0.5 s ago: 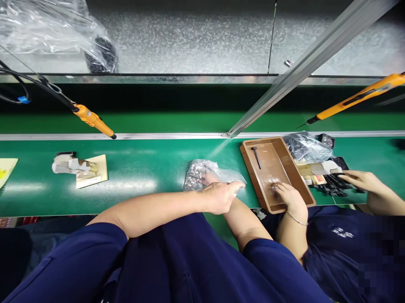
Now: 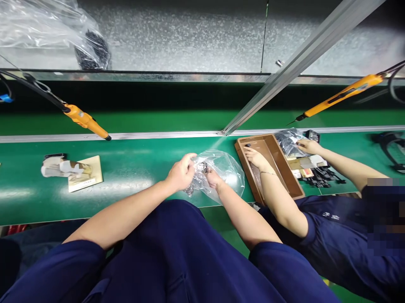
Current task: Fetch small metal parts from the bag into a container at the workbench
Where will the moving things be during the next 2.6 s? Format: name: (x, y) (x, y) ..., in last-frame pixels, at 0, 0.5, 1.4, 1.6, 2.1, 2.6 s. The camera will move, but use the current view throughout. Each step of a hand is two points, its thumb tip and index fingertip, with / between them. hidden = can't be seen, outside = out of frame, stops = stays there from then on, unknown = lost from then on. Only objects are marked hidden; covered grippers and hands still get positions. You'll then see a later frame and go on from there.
small black rectangular container: (202, 168) (202, 174) (142, 185) (131, 187) (122, 186) (116, 171)
clear plastic bag of small metal parts: (215, 174) (206, 176) (172, 176) stops
left hand: (192, 167)/(196, 156) (171, 168)/(171, 160) (145, 201)/(134, 171) (135, 199)/(125, 179) (125, 195)/(114, 179) (122, 177)/(109, 168)
right hand: (197, 172)/(198, 168) (204, 180)/(206, 173) (141, 191)/(145, 181) (131, 192)/(132, 184) (126, 186)/(125, 182) (151, 180)/(151, 176)

